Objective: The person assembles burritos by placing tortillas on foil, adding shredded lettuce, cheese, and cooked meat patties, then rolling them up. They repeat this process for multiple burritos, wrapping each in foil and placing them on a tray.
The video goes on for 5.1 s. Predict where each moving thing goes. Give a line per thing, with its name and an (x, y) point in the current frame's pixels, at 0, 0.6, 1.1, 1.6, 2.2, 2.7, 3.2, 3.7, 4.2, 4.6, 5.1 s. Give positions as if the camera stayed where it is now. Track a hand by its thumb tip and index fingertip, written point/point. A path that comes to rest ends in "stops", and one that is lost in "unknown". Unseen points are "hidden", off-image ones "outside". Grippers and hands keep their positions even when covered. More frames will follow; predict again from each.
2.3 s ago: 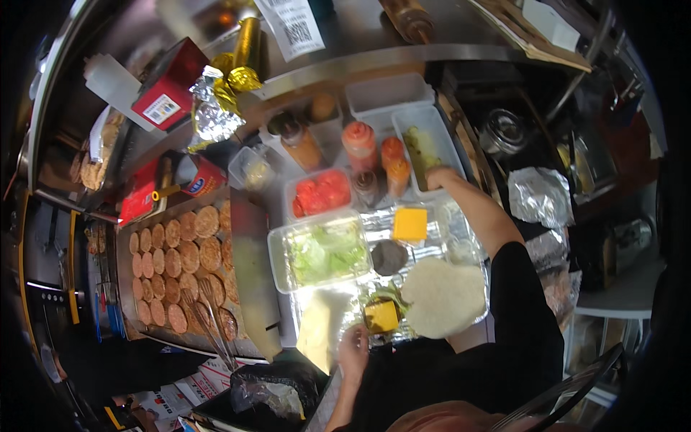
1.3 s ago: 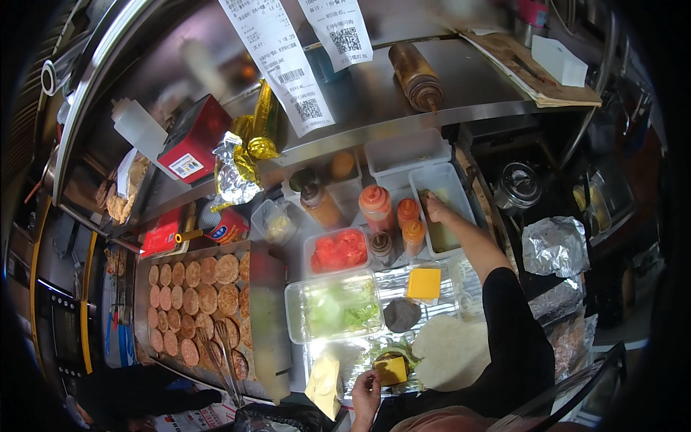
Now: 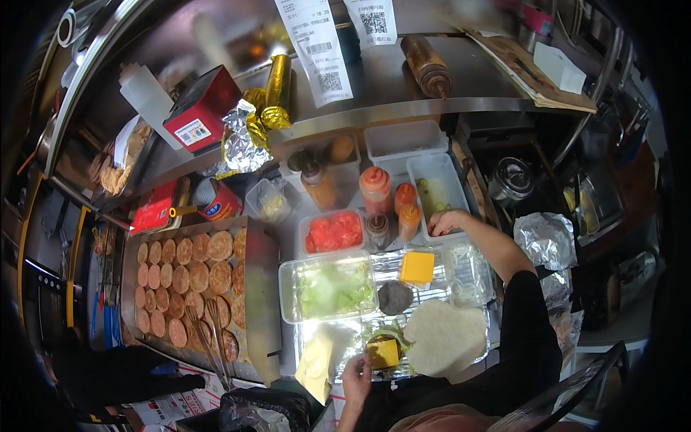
dark sauce squeeze bottle: (379, 230) (379, 230) (379, 230) (379, 230) (379, 230) (379, 230) (379, 230) (379, 230) (389, 221) (412, 259) (424, 379)
pickle slices: hidden (443, 206) (375, 335) (384, 353) stops
left hand: (368, 363)/(367, 358) (358, 351)/(359, 349) (366, 338)/(364, 330) (370, 354)/(367, 348) (383, 361)/(379, 357) (377, 361)/(373, 357) (344, 378)/(339, 376) (348, 378)/(344, 372) (343, 381)/(339, 377) (339, 367)/(336, 363) (329, 389)/(327, 386)
right hand: (432, 240)/(428, 239) (439, 208)/(439, 203) (374, 339)/(374, 332) (392, 354)/(389, 345) (393, 357)/(394, 350) (392, 348)/(394, 342) (405, 338)/(404, 332) (399, 241)/(403, 219) (381, 227)/(402, 207) (416, 253)/(420, 224) (419, 366)/(421, 363)

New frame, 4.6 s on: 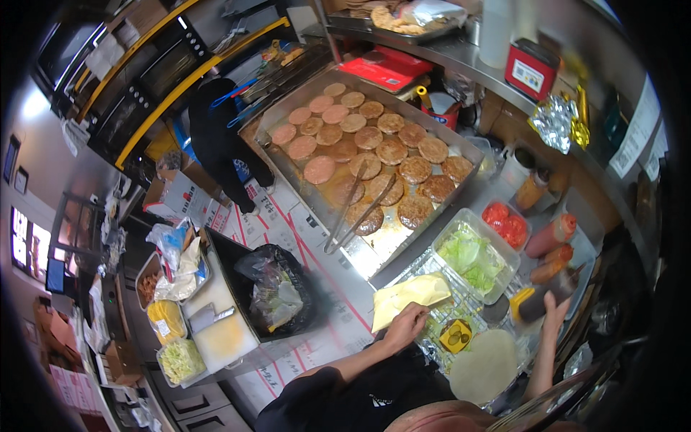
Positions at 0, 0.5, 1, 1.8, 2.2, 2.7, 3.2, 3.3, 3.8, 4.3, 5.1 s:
dark sauce squeeze bottle: (545, 296) (469, 384) (456, 382) (465, 384) (459, 375) (481, 371) (459, 385) (461, 385) (550, 269) (533, 260) (533, 260)
left hand: (426, 318)/(426, 312) (395, 325)/(396, 322) (402, 326)/(402, 323) (405, 327)/(406, 324) (409, 325)/(411, 322) (411, 325)/(412, 322) (410, 326)/(411, 324) (411, 326)/(412, 324) (413, 322)/(413, 320) (406, 324)/(407, 321) (425, 326)/(427, 323)
right hand: (546, 296)/(561, 282) (473, 370)/(467, 370) (458, 367)/(452, 369) (465, 370)/(457, 368) (458, 362)/(453, 356) (481, 363)/(479, 351) (455, 377)/(452, 368) (456, 379)/(455, 367) (534, 275)/(559, 265) (531, 291)/(540, 285) (540, 327)/(542, 331)

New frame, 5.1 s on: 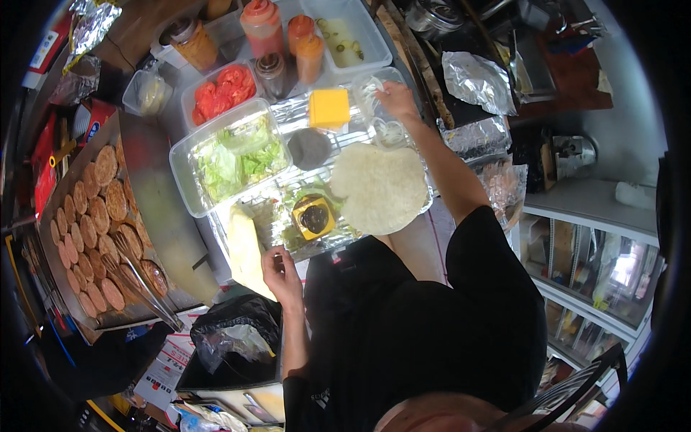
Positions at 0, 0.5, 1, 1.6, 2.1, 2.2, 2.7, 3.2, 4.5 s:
burger with cheese and lettuce: (313, 217) (313, 217) (313, 217) (313, 217) (313, 217) (313, 217) (313, 216) (311, 215) (486, 264)
dark top bun: (309, 148) (309, 148) (309, 148) (308, 148) (326, 172) (324, 209) (315, 218) (311, 217) (481, 263)
white onion slices: (375, 90) (330, 199) (314, 214) (314, 214) (314, 214) hidden hidden hidden hidden
left hand: (284, 253)/(282, 249) (291, 247)/(289, 245) (293, 246)/(291, 244) (293, 245)/(291, 242) (302, 233)/(293, 225) (312, 234)/(300, 222) (306, 228)/(284, 213) (298, 224)/(288, 207) (482, 266)/(476, 249)
right hand: (374, 93)/(382, 92) (335, 200)/(336, 193) (324, 185)/(320, 179) (324, 170)/(311, 161) (340, 175)/(335, 168) (342, 196)/(338, 188) (329, 220)/(339, 210) (323, 219)/(321, 208) (492, 270)/(484, 263)

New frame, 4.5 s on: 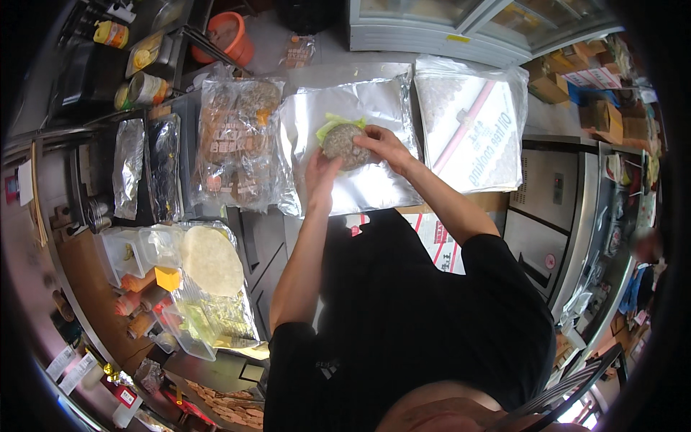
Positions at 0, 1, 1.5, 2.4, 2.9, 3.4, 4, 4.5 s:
burger with cheese and lettuce: (347, 144) (346, 146) (346, 146) (347, 141) (346, 142) (332, 145) (332, 141) (345, 156)
aluminum foil sheet: (351, 146) (349, 142) (350, 144) (349, 138) (348, 138) (337, 141) (340, 144) (346, 146)
left hand: (339, 159)/(324, 147) (307, 161)/(304, 160) (310, 187)/(300, 179) (346, 160)/(344, 151) (346, 152)/(340, 149) (314, 144)/(290, 133) (313, 148)/(301, 153) (336, 151)/(341, 136)
right hand: (355, 140)/(356, 134) (364, 117)/(368, 100) (343, 96)/(344, 92) (363, 108)/(356, 83) (382, 110)/(384, 103) (352, 170)/(345, 159) (354, 169)/(345, 157) (362, 170)/(351, 152)

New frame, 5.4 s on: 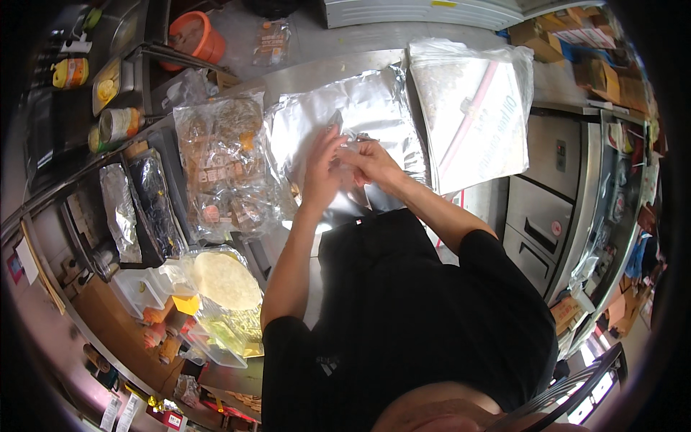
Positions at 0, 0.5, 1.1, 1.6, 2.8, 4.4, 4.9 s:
burger with cheese and lettuce: (344, 162) (344, 156) (343, 158) (343, 159) (438, 125) hidden hidden
aluminum foil sheet: (345, 162) (344, 158) (344, 161) (346, 163) (439, 130) hidden hidden
left hand: (344, 165)/(344, 136) (340, 153)/(330, 129) (323, 143)/(320, 132) (328, 174)/(319, 152) (432, 121)/(419, 107) (437, 369)/(441, 371) (485, 337)/(486, 341)
right hand: (342, 155)/(340, 167) (342, 141)/(337, 121) (337, 136)/(332, 131) (365, 121)/(350, 125) (451, 118)/(443, 105) (247, 307)/(243, 307) (274, 331)/(271, 330)

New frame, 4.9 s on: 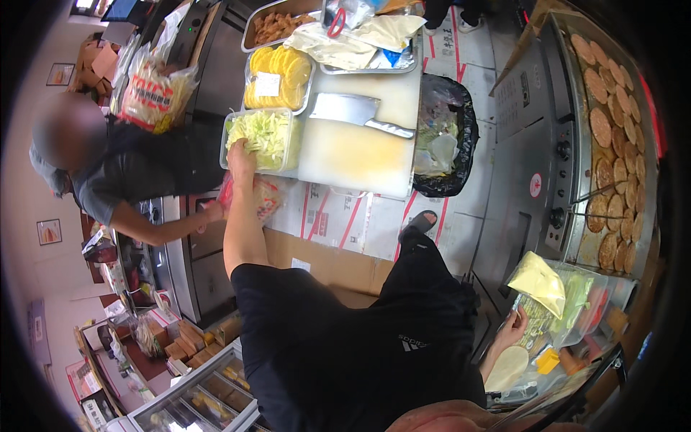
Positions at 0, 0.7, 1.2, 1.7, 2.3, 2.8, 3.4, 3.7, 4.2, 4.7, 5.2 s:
flour tortilla: (505, 368) (505, 368) (505, 368) (505, 368) (505, 368) (505, 368) (496, 364) (496, 363) (496, 363) (516, 337) (514, 338)
handful of shredded lettuce: hidden (238, 147) (203, 144) (523, 316) (495, 356) (493, 359) stops
left hand: (250, 154)/(246, 141) (239, 135)/(239, 131) (208, 139)/(219, 129) (518, 323)/(526, 312) (494, 360)/(501, 350) (493, 354)/(496, 346) (498, 355)/(503, 355) (514, 342)/(524, 339) (506, 349)/(516, 341) (516, 323)/(528, 323) (507, 327)/(515, 325)
right hand: (515, 313)/(519, 308) (507, 288)/(511, 282) (495, 273)/(498, 266) (506, 351)/(511, 347) (492, 360)/(495, 360) (490, 361)/(494, 363) (480, 377)/(486, 383) (483, 380)/(486, 384) (488, 383)/(488, 385) (508, 359)/(510, 360) (505, 349)/(511, 349)

